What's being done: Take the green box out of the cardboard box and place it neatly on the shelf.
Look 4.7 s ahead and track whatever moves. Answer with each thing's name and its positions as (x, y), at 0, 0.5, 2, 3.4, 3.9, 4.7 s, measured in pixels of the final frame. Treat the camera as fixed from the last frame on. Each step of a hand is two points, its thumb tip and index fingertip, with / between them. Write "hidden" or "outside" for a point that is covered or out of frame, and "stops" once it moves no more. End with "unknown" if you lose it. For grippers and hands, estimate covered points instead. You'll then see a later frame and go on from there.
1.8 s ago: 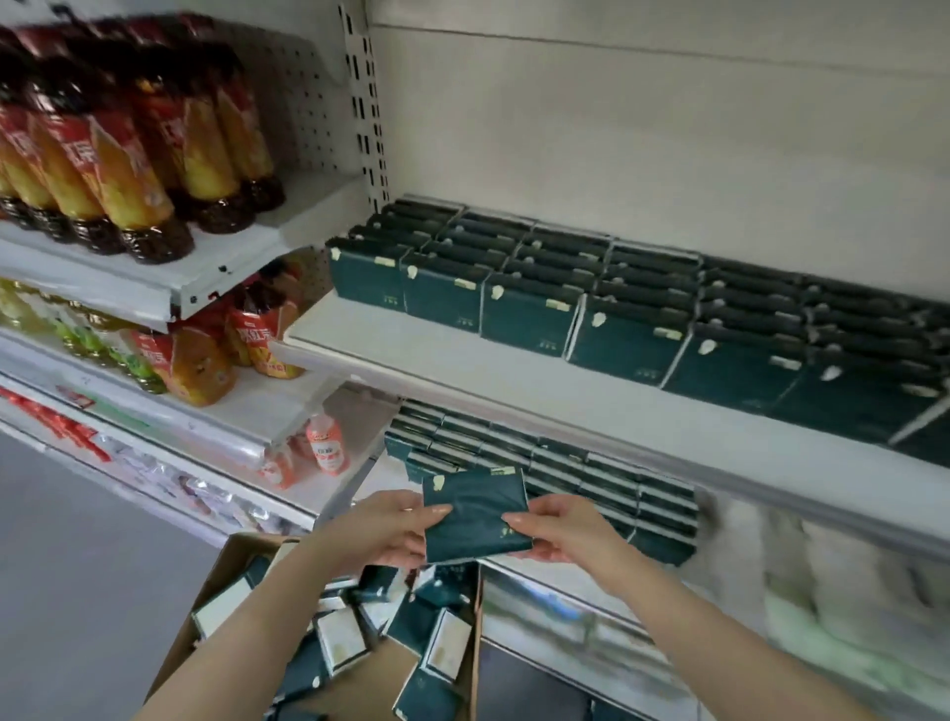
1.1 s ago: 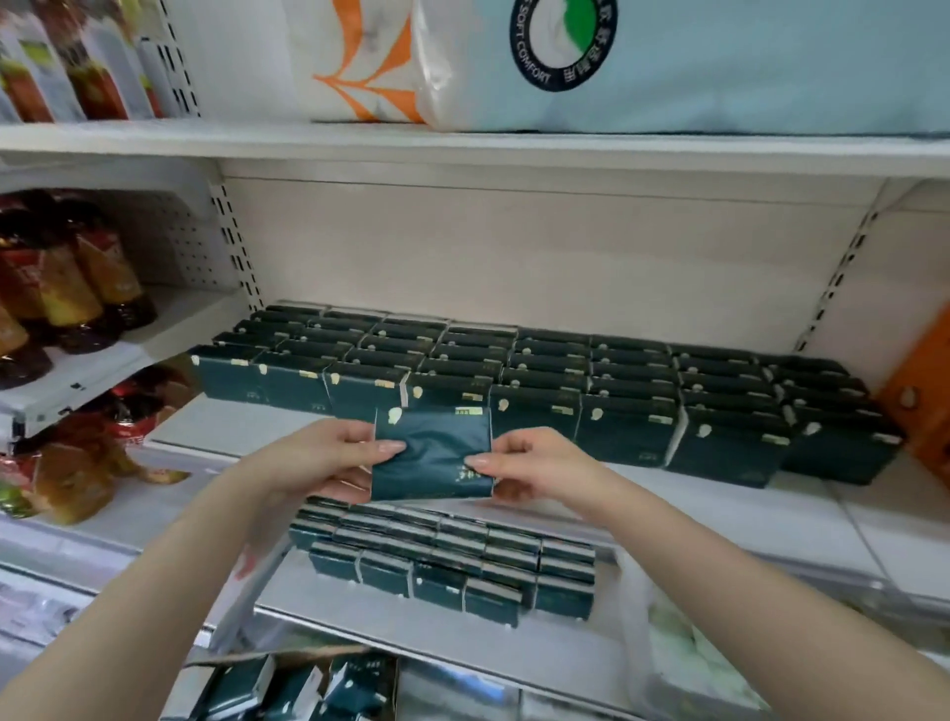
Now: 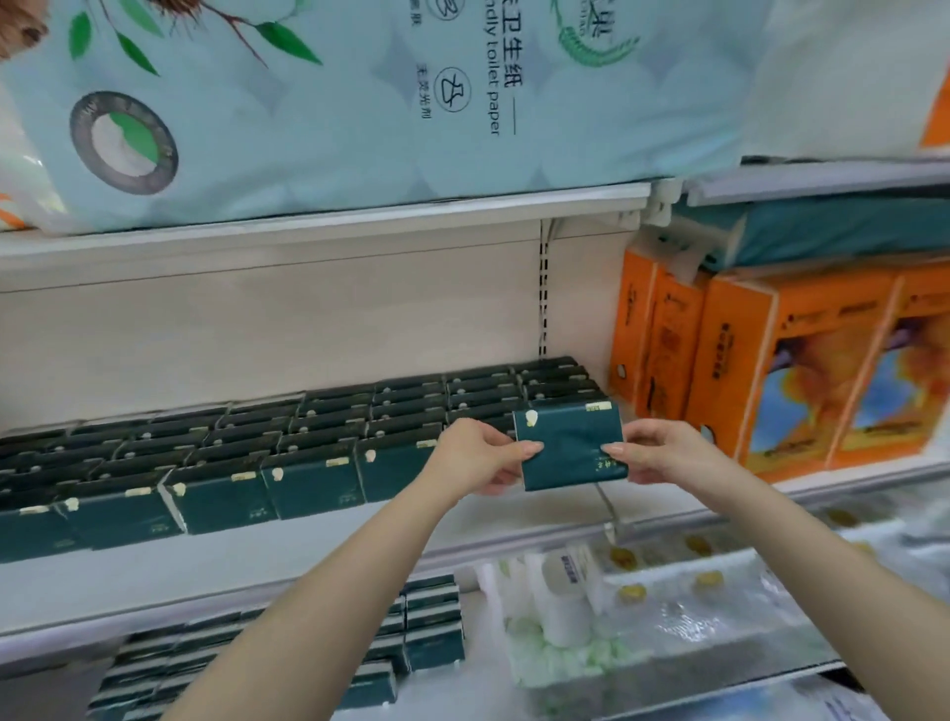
green tissue box: (570, 444) (592, 444) (580, 437) hidden hidden hidden
left hand: (540, 441)/(526, 456) (563, 451)/(549, 454) (551, 478)/(542, 462) outside outside outside
right hand: (602, 444)/(601, 445) (620, 453)/(614, 445) (600, 435)/(614, 403) outside/(173, 682) outside outside

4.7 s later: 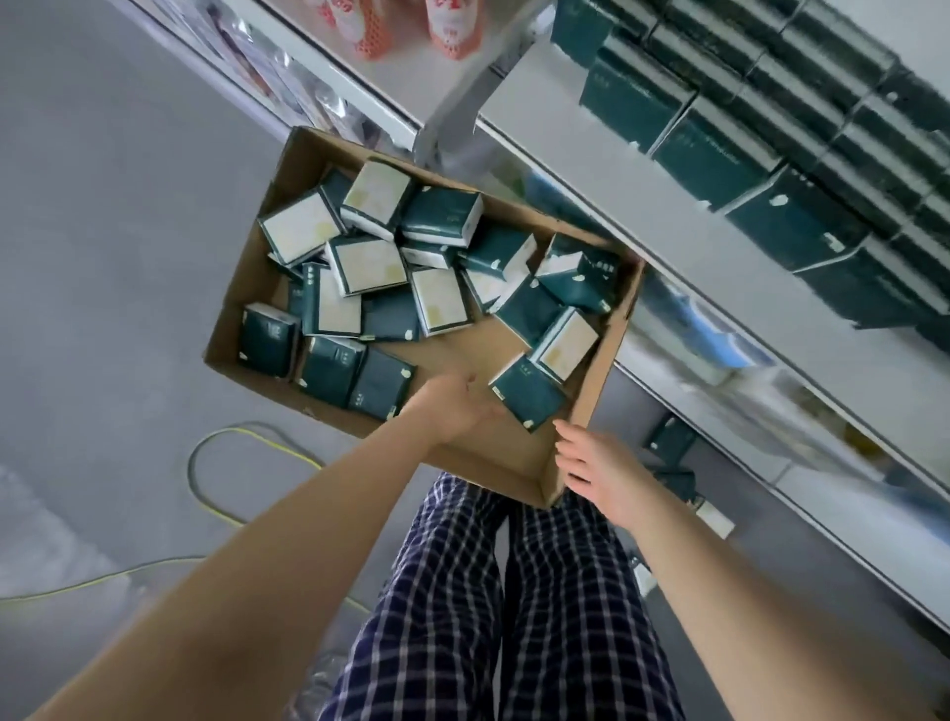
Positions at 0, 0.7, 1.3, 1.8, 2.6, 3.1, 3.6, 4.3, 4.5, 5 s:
green tissue box: (527, 391) (526, 395) (483, 371) (430, 371) (477, 153) hidden hidden hidden hidden hidden
left hand: (506, 405)/(470, 370) (515, 391)/(494, 378) (479, 354)/(448, 336) (440, 326)/(423, 255) (360, 162)/(380, 163) unknown
right hand: (550, 426)/(557, 432) (535, 395)/(545, 416) (515, 385)/(503, 411) (456, 304)/(456, 309) (564, 198)/(558, 222) unknown

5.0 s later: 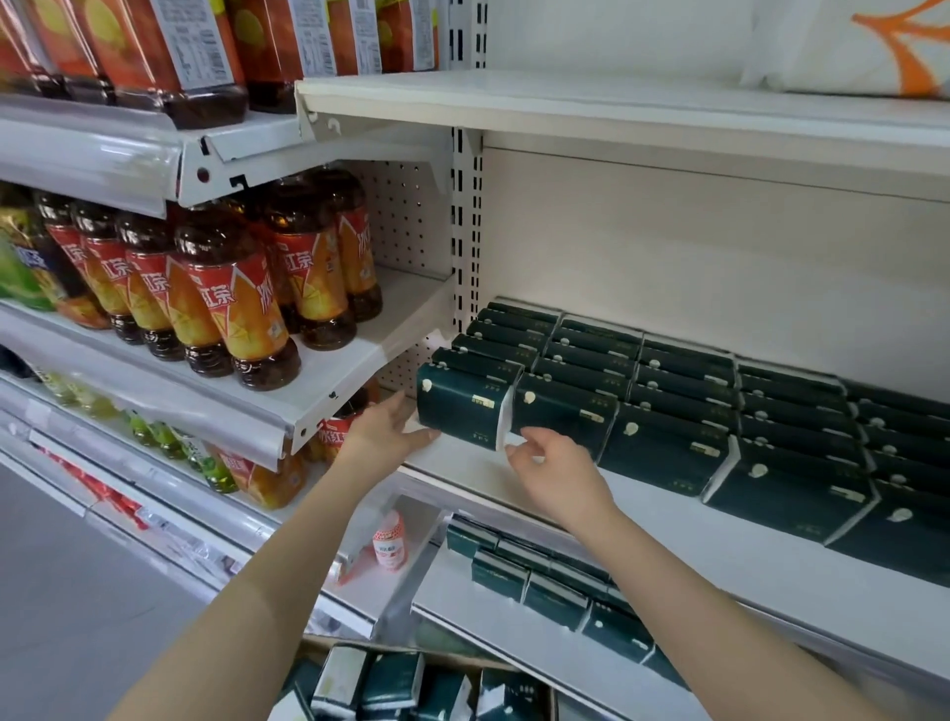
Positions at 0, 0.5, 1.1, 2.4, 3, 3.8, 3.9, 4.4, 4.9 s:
green tissue box: outside outside outside outside outside outside outside outside (475, 585)
left hand: (438, 430)/(405, 389) (401, 540)/(369, 447) outside outside outside outside outside outside (427, 573)/(419, 553)
right hand: (513, 439)/(515, 434) (432, 590)/(429, 506) outside outside outside outside outside (379, 702)/(371, 704) (511, 581)/(511, 576)

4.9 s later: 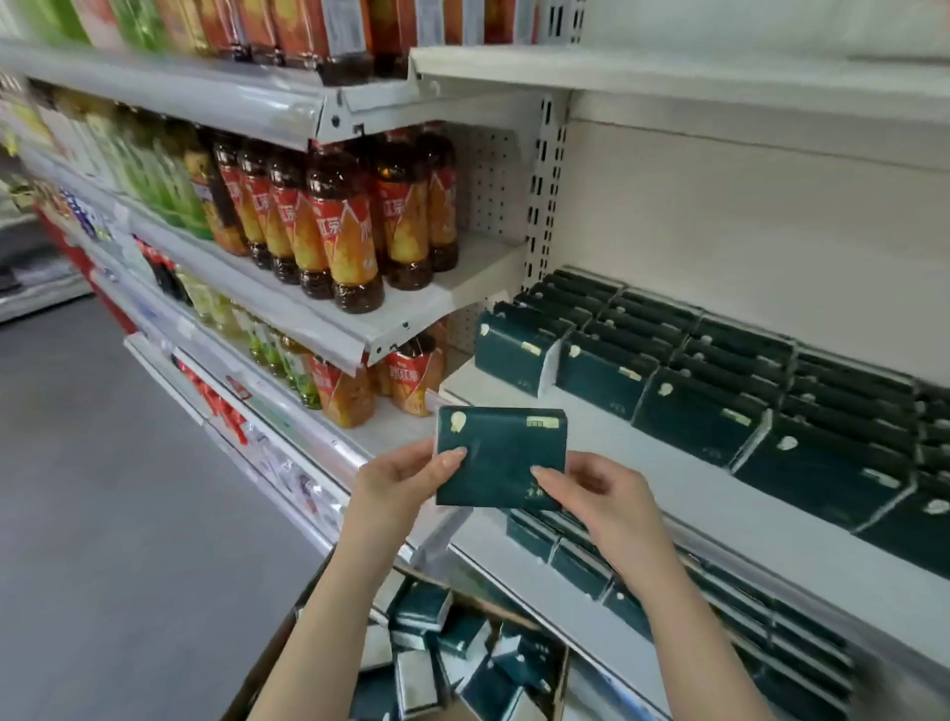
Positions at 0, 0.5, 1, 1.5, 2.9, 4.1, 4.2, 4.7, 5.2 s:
green tissue box: (500, 458) (594, 401) (595, 401) (595, 387) (596, 376) stops
green tissue box: (522, 708) (522, 708) (522, 708) (522, 708) (522, 708) (522, 708) (522, 708) (519, 712) outside
left hand: (465, 446)/(461, 436) (553, 396)/(554, 381) (556, 399)/(551, 376) (556, 391)/(539, 383) (435, 464)/(416, 430) outside outside (498, 718)/outside (486, 720)/outside
right hand: (532, 470)/(533, 468) (620, 421)/(623, 416) (627, 430)/(624, 426) (625, 418)/(630, 419) (511, 472)/(520, 416) (498, 686)/(510, 664) (505, 683)/(518, 667) (519, 689)/(535, 671) (509, 679)/(526, 700)

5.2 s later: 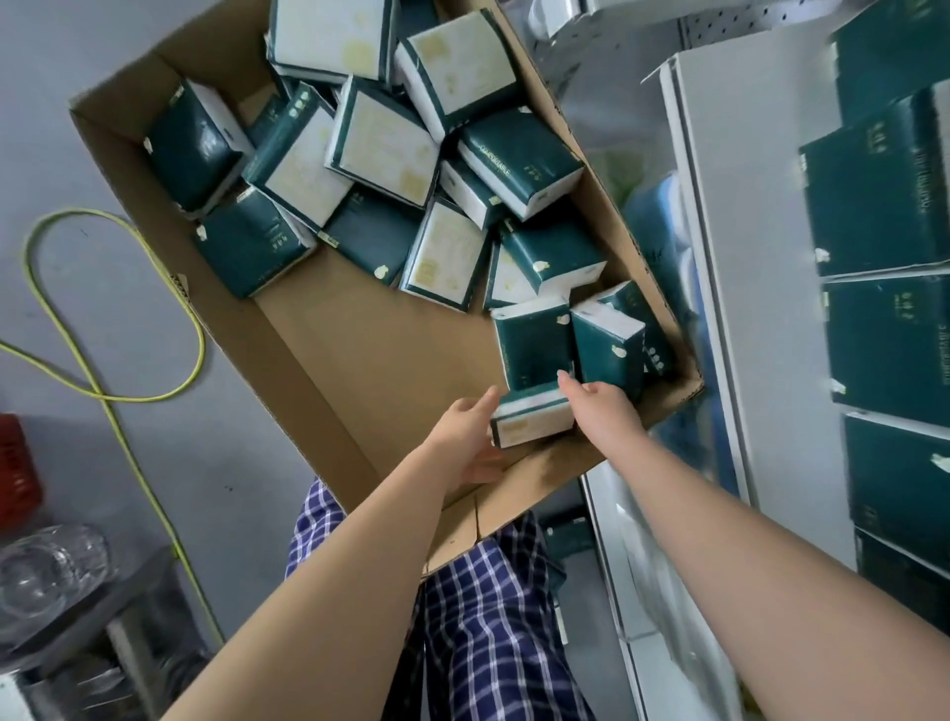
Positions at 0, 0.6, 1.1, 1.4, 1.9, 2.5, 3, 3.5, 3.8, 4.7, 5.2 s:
green tissue box: (531, 415) (443, 422) (111, 529) hidden hidden hidden hidden hidden hidden hidden hidden
left hand: (498, 385)/(478, 402) (405, 410)/(357, 394) outside/(121, 371) unknown
right hand: (561, 369)/(565, 405) (491, 393)/(502, 414) (313, 456)/(397, 417) unknown

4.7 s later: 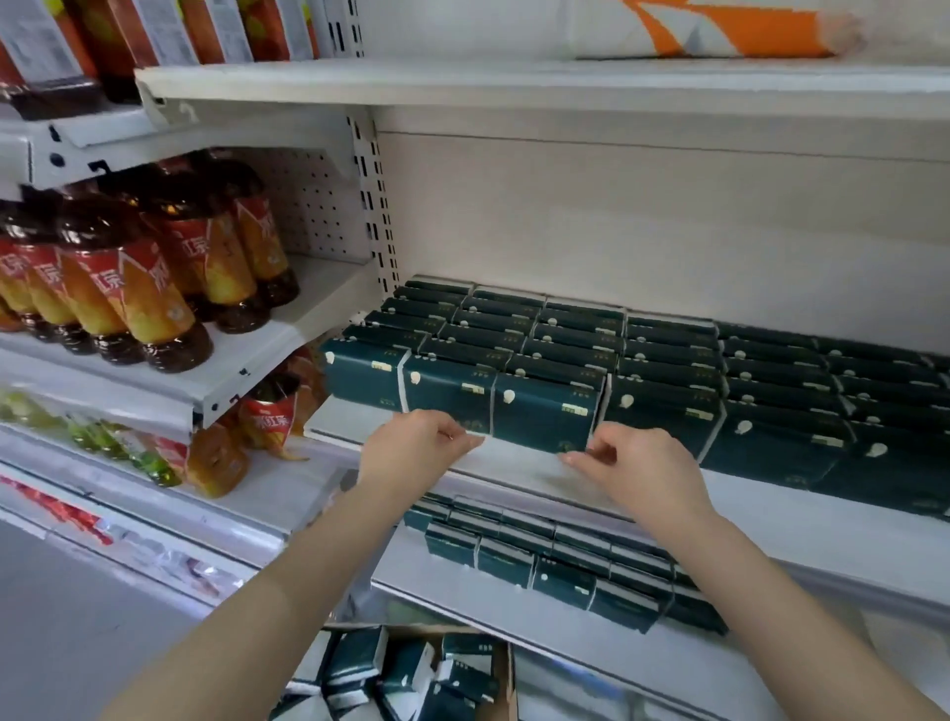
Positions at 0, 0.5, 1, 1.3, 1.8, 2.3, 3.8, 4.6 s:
green tissue box: outside outside outside outside outside outside outside (475, 514)
left hand: (480, 432)/(462, 439) (285, 611)/(279, 594) outside outside outside outside outside (425, 528)/(423, 510)
right hand: (560, 453)/(588, 462) (385, 647)/(371, 576) outside/(324, 692) outside outside outside outside (518, 534)/(522, 509)

